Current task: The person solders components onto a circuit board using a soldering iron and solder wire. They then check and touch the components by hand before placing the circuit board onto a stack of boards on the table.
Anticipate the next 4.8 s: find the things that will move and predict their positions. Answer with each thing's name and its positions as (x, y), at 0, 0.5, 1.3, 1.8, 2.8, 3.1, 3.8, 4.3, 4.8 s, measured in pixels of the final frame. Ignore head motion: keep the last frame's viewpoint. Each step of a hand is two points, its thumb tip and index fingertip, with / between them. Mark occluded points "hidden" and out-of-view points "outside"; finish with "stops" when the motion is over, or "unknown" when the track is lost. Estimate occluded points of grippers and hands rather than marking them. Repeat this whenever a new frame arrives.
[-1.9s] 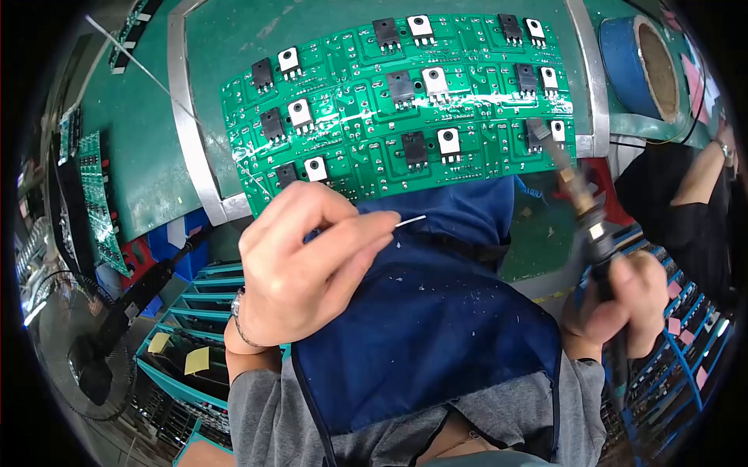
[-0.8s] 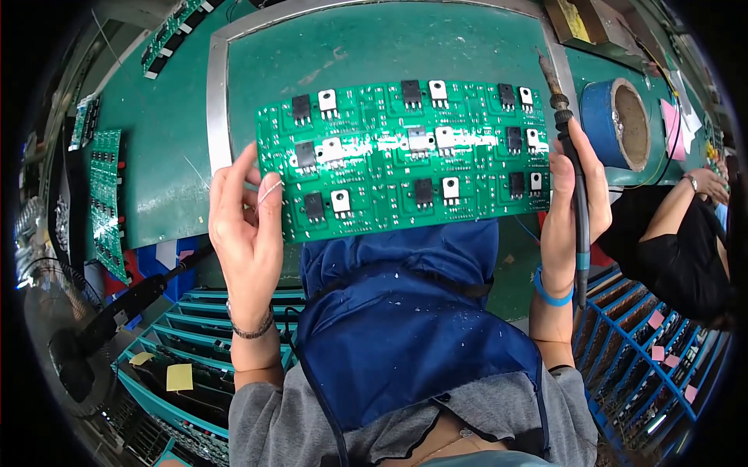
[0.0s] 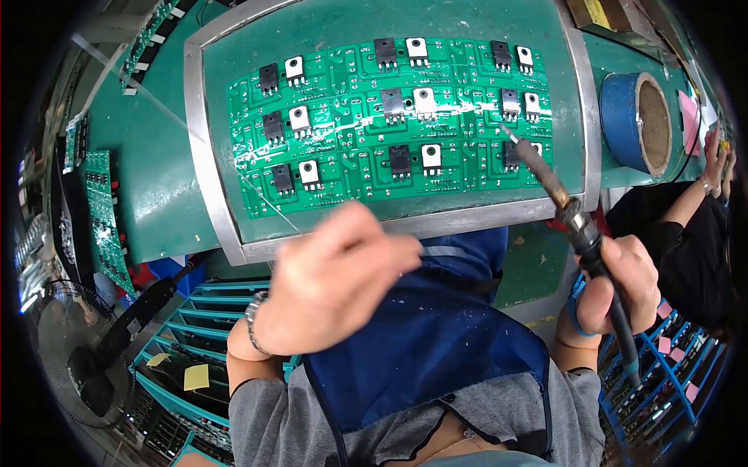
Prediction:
soldering iron: (584, 237) (529, 276) (497, 263) (495, 266) (493, 262) (512, 270) (497, 259) (497, 259) (506, 265)
solder wire: (248, 183) (246, 158) (259, 155) (259, 150) (258, 145) (267, 148) stops
left hand: (394, 259)/(403, 250) (370, 211)/(371, 202) (378, 197)/(383, 187) (378, 195)/(383, 185) (377, 192)/(379, 179) (389, 198)/(394, 183) (383, 196)/(388, 181) (384, 194)/(389, 178) (381, 200)/(386, 182)
right hand: (584, 285)/(609, 240) (537, 317)/(551, 285) (496, 299)/(507, 280) (494, 299)/(500, 280) (493, 307)/(509, 276) (510, 311)/(523, 284) (501, 301)/(511, 270) (503, 300)/(516, 268) (513, 309)/(526, 273)

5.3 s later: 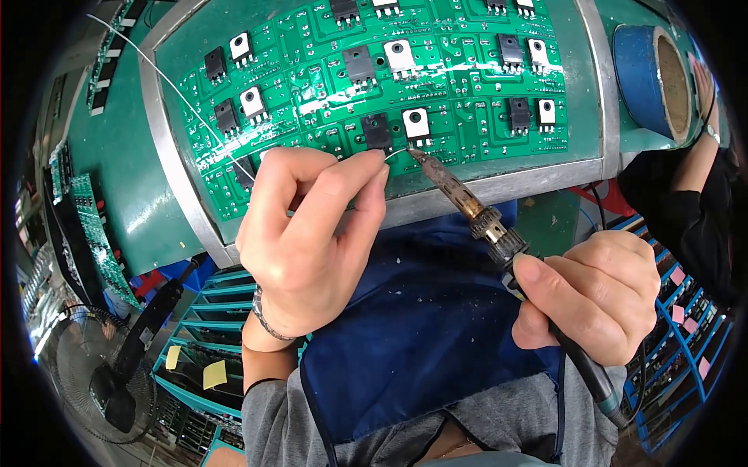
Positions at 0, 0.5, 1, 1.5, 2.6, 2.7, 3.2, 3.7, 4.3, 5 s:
soldering iron: (506, 248) (516, 262) (526, 265) (525, 250) (530, 260) (533, 265) (577, 242) (617, 219) (609, 252) (587, 232)
solder wire: (216, 138) (215, 140) (214, 140) (226, 136) (218, 142) (206, 144) (192, 118) (186, 85) (264, 101) (280, 92)
left hand: (367, 181)/(369, 157) (358, 186)/(354, 164) (358, 184)/(358, 164) (385, 187)/(390, 164) (371, 187)/(373, 162) (361, 185)/(362, 160) (339, 166)/(335, 141) (357, 139)/(360, 104) (438, 180)/(455, 165) (448, 163)/(461, 144)
right hand: (518, 304)/(532, 265) (521, 333)/(542, 274) (533, 332)/(557, 278) (539, 301)/(552, 264) (534, 312)/(551, 274) (537, 325)/(559, 282) (578, 303)/(597, 254) (621, 270)/(641, 231) (616, 297)/(632, 262) (584, 278)/(599, 244)

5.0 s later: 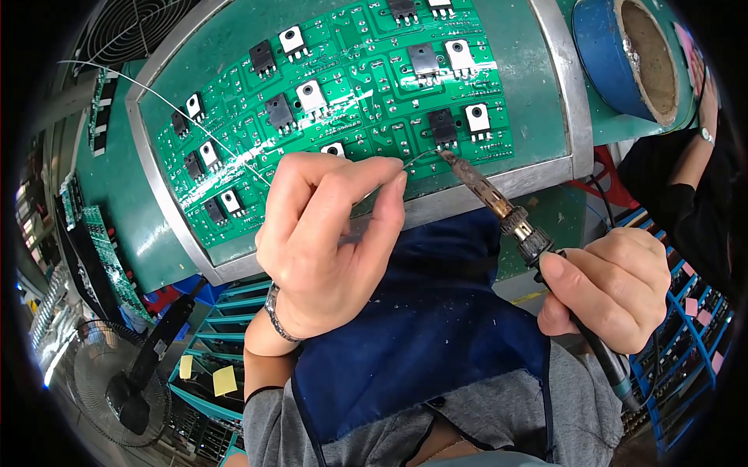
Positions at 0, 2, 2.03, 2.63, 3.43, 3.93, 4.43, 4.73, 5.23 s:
soldering iron: (535, 246) (552, 244) (551, 243) (549, 243) (545, 248) (674, 200) (684, 193) (614, 243) (572, 238)
solder wire: (222, 146) (240, 132) (239, 132) (246, 131) (243, 137) (220, 141) (221, 131) (233, 131) (241, 126)
left hand: (387, 184)/(387, 167) (411, 171)/(419, 158) (410, 171)/(419, 158) (416, 169)/(426, 155) (409, 176)/(418, 165) (391, 210)/(399, 189) (406, 195)/(411, 174) (415, 177)/(422, 160) (423, 175)/(432, 154)
right hand: (533, 297)/(549, 260) (549, 300)/(567, 255) (553, 298)/(568, 255) (557, 294)/(570, 258) (552, 303)/(565, 261) (680, 233)/(682, 195) (697, 223)/(705, 196) (618, 293)/(640, 257) (572, 280)/(591, 249)

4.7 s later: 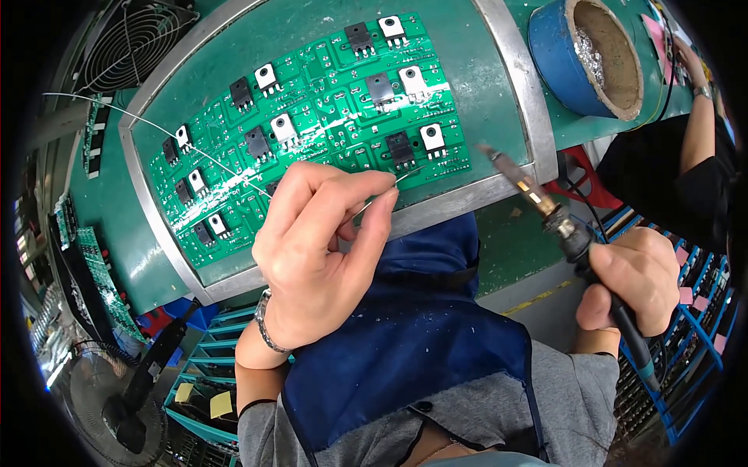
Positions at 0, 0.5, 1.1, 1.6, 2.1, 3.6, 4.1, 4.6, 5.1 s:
soldering iron: (574, 239) (529, 239) (524, 240) (524, 240) (533, 249) (540, 241) (642, 151) (637, 203) (517, 250)
solder wire: (217, 162) (224, 158) (228, 157) (233, 156) (221, 158) (238, 156) (209, 180) (211, 184) (221, 178)
left hand: (379, 196)/(382, 180) (387, 194)/(391, 174) (385, 189)/(392, 173) (393, 186)/(400, 170) (375, 188)/(381, 171) (397, 187)/(410, 172) (368, 217)/(370, 197) (368, 210)/(366, 194) (379, 205)/(379, 189)
right hand: (583, 287)/(603, 249) (533, 279)/(549, 248) (528, 285)/(537, 255) (531, 288)/(543, 253) (543, 293)/(556, 259) (548, 290)/(558, 254) (662, 165)/(663, 145) (666, 236)/(664, 201) (545, 290)/(546, 245)

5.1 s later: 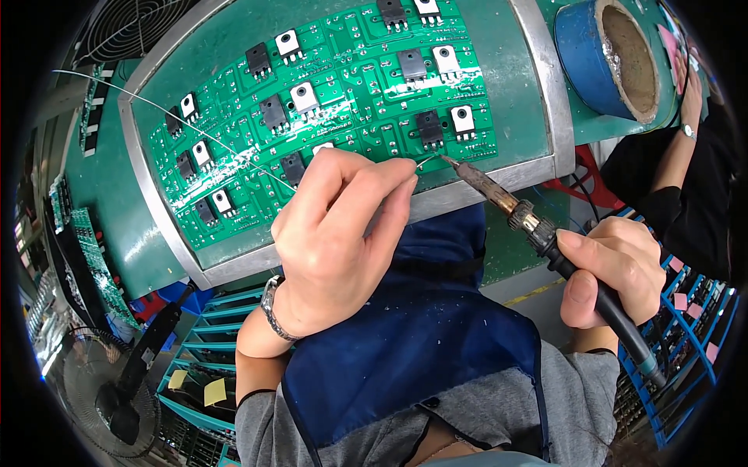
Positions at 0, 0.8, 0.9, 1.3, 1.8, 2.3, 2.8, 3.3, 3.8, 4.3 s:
green circuit board panel with transistors: (312, 117) (312, 117) (312, 117) (312, 117) (310, 109) (299, 165) stops
soldering iron: (543, 238) (595, 228) (651, 194) (647, 156) (523, 99) (535, 164) (517, 263) (500, 256) (491, 257) (491, 257)
solder wire: (230, 151) (214, 159) (203, 164) (129, 230) (155, 266) (185, 288) (184, 193) (196, 184) (201, 183) (204, 183)
left hand: (399, 187)/(403, 169) (382, 200)/(383, 181) (372, 220)/(370, 200) (186, 259)/(180, 254) (203, 260)/(202, 258) (183, 295)/(178, 293) (334, 217)/(328, 200) (349, 204)/(348, 192) (353, 199)/(353, 186) (359, 196)/(360, 186)
right hand: (571, 279)/(571, 235) (626, 258)/(621, 222) (661, 211)/(661, 185) (657, 171)/(652, 131) (489, 106)/(513, 54) (523, 218)/(541, 154) (526, 310)/(548, 267) (509, 294)/(519, 262) (494, 302)/(510, 267) (494, 307)/(508, 270)

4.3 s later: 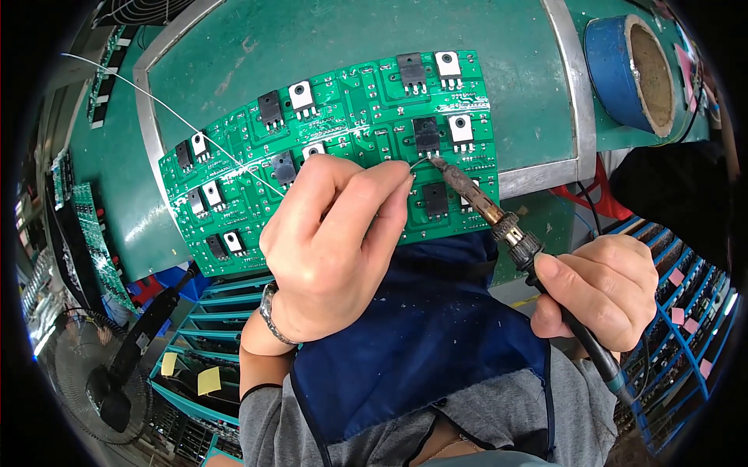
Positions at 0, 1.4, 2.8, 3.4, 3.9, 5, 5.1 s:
soldering iron: (526, 250) hidden (553, 245) (556, 240) stops
solder wire: (227, 154) (233, 148) (235, 145) (250, 143) (253, 140) stops
left hand: (392, 182)/(397, 171) (398, 183)/(405, 165) (400, 178)/(411, 162) (417, 177)/(430, 162) (419, 175)/(432, 157) (422, 176)/(444, 157) (418, 176)/(440, 157)

